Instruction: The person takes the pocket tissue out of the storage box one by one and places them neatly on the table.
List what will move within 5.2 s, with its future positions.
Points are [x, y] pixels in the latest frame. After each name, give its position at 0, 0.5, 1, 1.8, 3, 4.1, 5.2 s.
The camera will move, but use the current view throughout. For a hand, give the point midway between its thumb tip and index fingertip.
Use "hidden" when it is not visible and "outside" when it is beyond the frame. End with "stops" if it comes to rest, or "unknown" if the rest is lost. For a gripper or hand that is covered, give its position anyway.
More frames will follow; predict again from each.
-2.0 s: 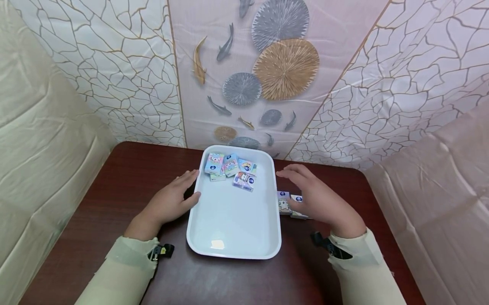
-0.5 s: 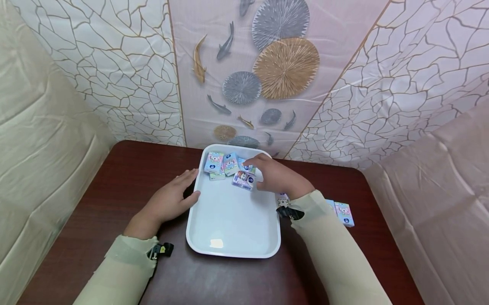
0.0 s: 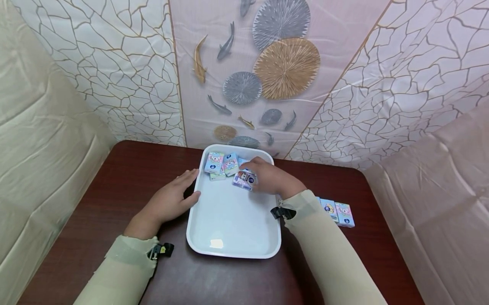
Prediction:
purple pocket tissue pack: [244, 180] [244, 180] [242, 182] [240, 185] [243, 191] [266, 206] [286, 215]
right hand: [251, 178] [248, 181] [247, 181] [245, 182] [251, 189] [271, 205] [291, 215]

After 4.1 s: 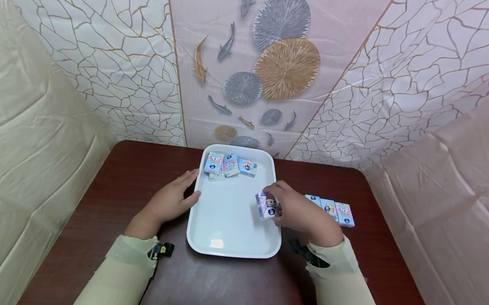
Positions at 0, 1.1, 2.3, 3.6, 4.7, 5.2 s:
purple pocket tissue pack: [267, 206] [286, 215] [288, 230] stops
right hand: [271, 205] [291, 214] [288, 227] [287, 229] [277, 208] [266, 204]

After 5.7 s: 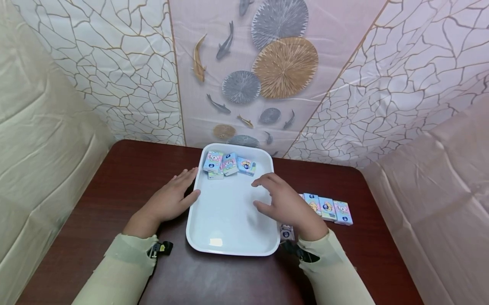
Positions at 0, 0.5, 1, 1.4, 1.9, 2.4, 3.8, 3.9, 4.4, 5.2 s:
right hand: [257, 194] [251, 182] [246, 173] [243, 168] [239, 162] [237, 160] [236, 163] [236, 163] [241, 160] [244, 162]

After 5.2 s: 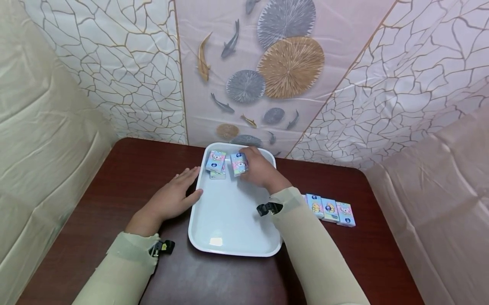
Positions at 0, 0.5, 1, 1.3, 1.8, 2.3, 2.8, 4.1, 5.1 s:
blue-green pastel pocket tissue pack: [239, 164] [244, 161] [257, 167] [263, 174] [275, 183] [292, 194] [304, 209] [307, 229] [304, 230]
right hand: [246, 162] [251, 161] [262, 168] [268, 174] [280, 183] [297, 194] [308, 207] [311, 228] [306, 230]

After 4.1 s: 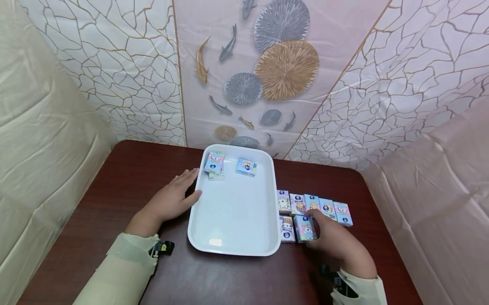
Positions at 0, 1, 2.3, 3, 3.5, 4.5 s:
right hand: [308, 227] [304, 229] [305, 229] [289, 205] [264, 189] [235, 161]

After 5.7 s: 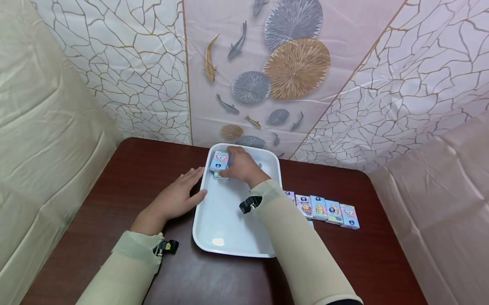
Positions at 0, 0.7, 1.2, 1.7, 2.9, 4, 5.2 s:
blue and pink pocket tissue pack: [220, 161] [220, 162] [225, 159] [238, 159] [279, 186] [319, 220] [326, 235]
right hand: [229, 160] [228, 162] [233, 159] [245, 159] [284, 185] [322, 218] [332, 234]

